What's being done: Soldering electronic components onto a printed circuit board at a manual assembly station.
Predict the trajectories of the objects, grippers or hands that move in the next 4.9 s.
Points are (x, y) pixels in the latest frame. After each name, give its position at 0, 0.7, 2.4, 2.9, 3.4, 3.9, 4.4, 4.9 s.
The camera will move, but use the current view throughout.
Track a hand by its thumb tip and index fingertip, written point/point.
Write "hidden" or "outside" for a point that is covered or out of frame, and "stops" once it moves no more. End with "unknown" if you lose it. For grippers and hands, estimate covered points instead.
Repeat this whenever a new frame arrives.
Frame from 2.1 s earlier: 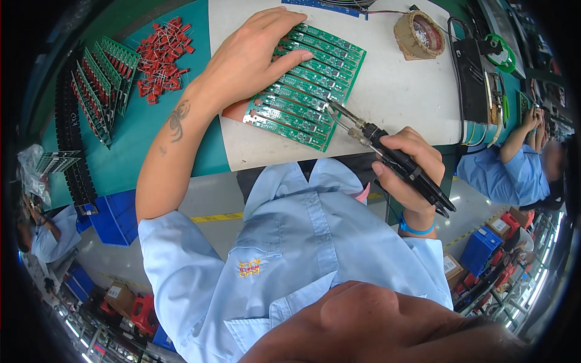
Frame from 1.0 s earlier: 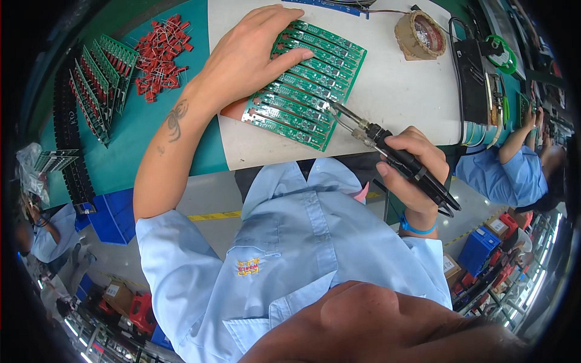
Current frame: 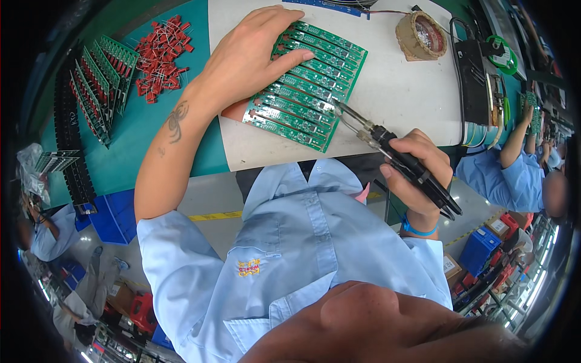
black soldering iron with solder feeder: (405, 162) (408, 160) (406, 154) (404, 151) (404, 151) (410, 146) (405, 142) (422, 132)
orange fixture plate with metal back: (235, 111) (248, 120) (252, 127) stops
left hand: (305, 54)/(302, 17) (299, 54)/(288, 23) (301, 63)/(302, 36) unknown
right hand: (380, 170)/(385, 143) (390, 167)/(403, 139) (386, 167)/(394, 138) (383, 164)/(390, 135) (384, 167)/(389, 134) (389, 157)/(399, 126) (386, 154)/(391, 123) (400, 142)/(412, 110)

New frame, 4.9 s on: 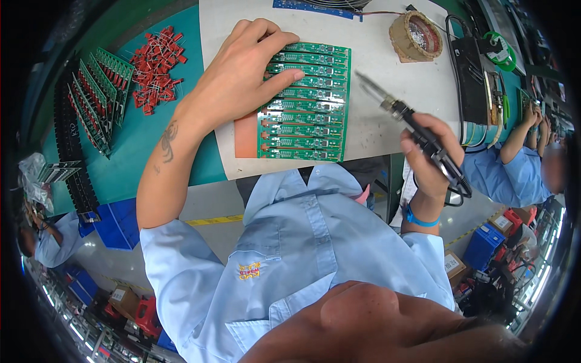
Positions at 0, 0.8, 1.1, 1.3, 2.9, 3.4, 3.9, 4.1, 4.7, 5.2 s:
green circuit board panel: (305, 102) (305, 117) (305, 117) (305, 117) hidden (306, 117) (306, 117) (306, 117) (306, 118) hidden
black soldering iron with solder feeder: (419, 134) (405, 160) (403, 155) (402, 156) (406, 146) (405, 148) (452, 129) (440, 137) (407, 146) (411, 148)
left hand: (293, 70)/(295, 42) (298, 83)/(304, 55) stops
right hand: (397, 145)/(409, 113) (385, 172)/(394, 142) (382, 167)/(391, 138) (381, 167)/(389, 138) (384, 157)/(393, 127) (384, 158)/(391, 126) (421, 122)/(443, 100) (414, 138)/(436, 113) (385, 157)/(393, 127) (389, 156)/(398, 127)

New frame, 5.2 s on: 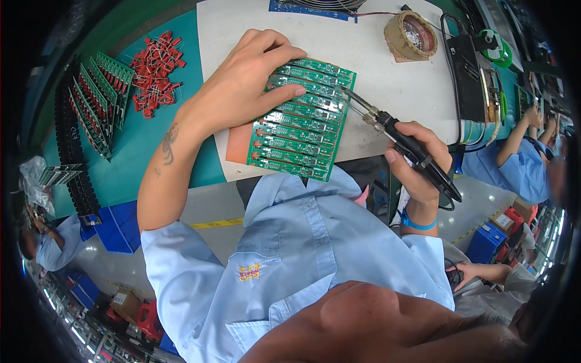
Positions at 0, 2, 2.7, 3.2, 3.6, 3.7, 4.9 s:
green circuit board panel: hidden hidden (299, 123) (279, 99) (260, 92) (259, 90) (237, 70)
black soldering iron with solder feeder: (408, 146) (406, 143) (442, 106) (429, 114) (424, 111) stops
right hand: (386, 155)/(394, 125) (383, 153)/(393, 122) (415, 101)/(434, 81) (405, 96)/(432, 77) (404, 94)/(430, 79) stops

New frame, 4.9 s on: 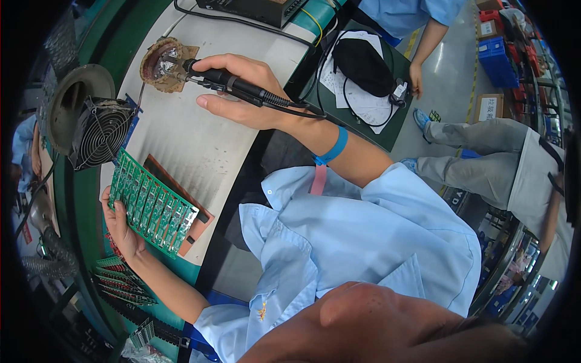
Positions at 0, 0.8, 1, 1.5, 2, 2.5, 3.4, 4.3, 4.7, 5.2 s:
green circuit board panel: (152, 203) (159, 195) (158, 197) (162, 198) (157, 207) (152, 211) (107, 251) (61, 261) (58, 242) (57, 237)
black soldering iron with solder feeder: (231, 85) (236, 84) (239, 84) (241, 85) (243, 85) (242, 84) (243, 80) (238, 83) (228, 78) (163, 115)
left hand: (118, 201)/(114, 186) (106, 201)/(113, 184) (104, 203)/(112, 183) (101, 202)/(111, 187) (100, 206)/(110, 190) (99, 206)/(109, 190) (95, 289)/(93, 270) (67, 288)/(62, 277) (64, 271)/(60, 261) (63, 248)/(60, 243)
right hand: (204, 102)/(197, 70) (204, 105)/(196, 72) (203, 104)/(196, 71) (201, 105)/(195, 72) (202, 105)/(196, 71) (203, 103)/(197, 71) (204, 102)/(199, 71) (203, 105)/(197, 72) (212, 100)/(205, 66) (227, 86)/(221, 56)

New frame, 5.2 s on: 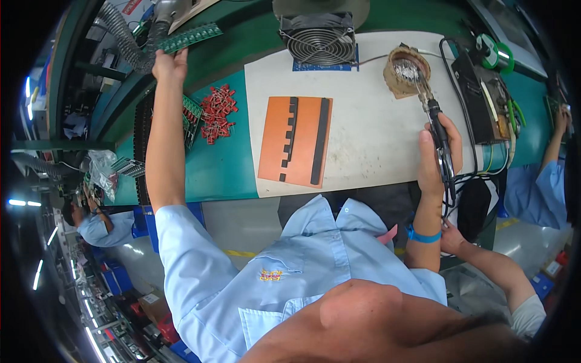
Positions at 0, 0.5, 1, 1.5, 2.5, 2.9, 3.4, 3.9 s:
green circuit board panel: (189, 38) (213, 36) stops
black soldering iron with solder feeder: (438, 134) (436, 137) (421, 97) stops
green circuit board panel with red capacitors: (163, 137) (163, 137) (163, 137) (163, 137) (169, 144) (171, 143) (162, 143) (185, 137)
left hand: (160, 50)/(163, 44) (207, 27)/(210, 32) (189, 137)/(182, 122) (166, 143)/(160, 145) (175, 118)/(181, 119) (178, 118)/(182, 118) (158, 119)/(175, 124) (201, 126)/(173, 114)
right hand: (422, 134)/(438, 115) (425, 128)/(438, 111) (453, 98)/(444, 88) (421, 102)/(407, 90) (388, 117)/(383, 102) (389, 119)/(384, 104) (387, 119)/(382, 104) (265, 201)/(264, 187)

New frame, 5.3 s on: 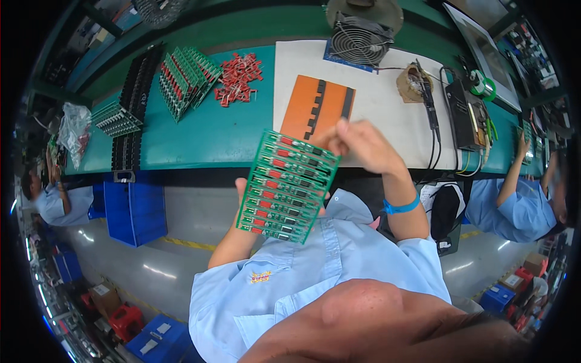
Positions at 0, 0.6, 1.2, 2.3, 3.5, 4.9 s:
orange fixture plate with metal back: (318, 113) (318, 149) (373, 115) (348, 127) (369, 109) (344, 102)
green circuit board panel with red capacitors: (287, 187) (230, 161) (240, 136) (304, 144) (315, 139) (323, 173)
left hand: (231, 173)/(299, 155) (179, 181)/(227, 128) (202, 153)/(237, 107) (295, 154)/(315, 115) (288, 148)/(317, 119) (289, 152)/(342, 146)
right hand: (327, 137)/(321, 155) (295, 174)/(291, 127) (391, 149)/(393, 125) (366, 145)/(381, 113) (376, 136)/(390, 106) (336, 134)/(331, 112)

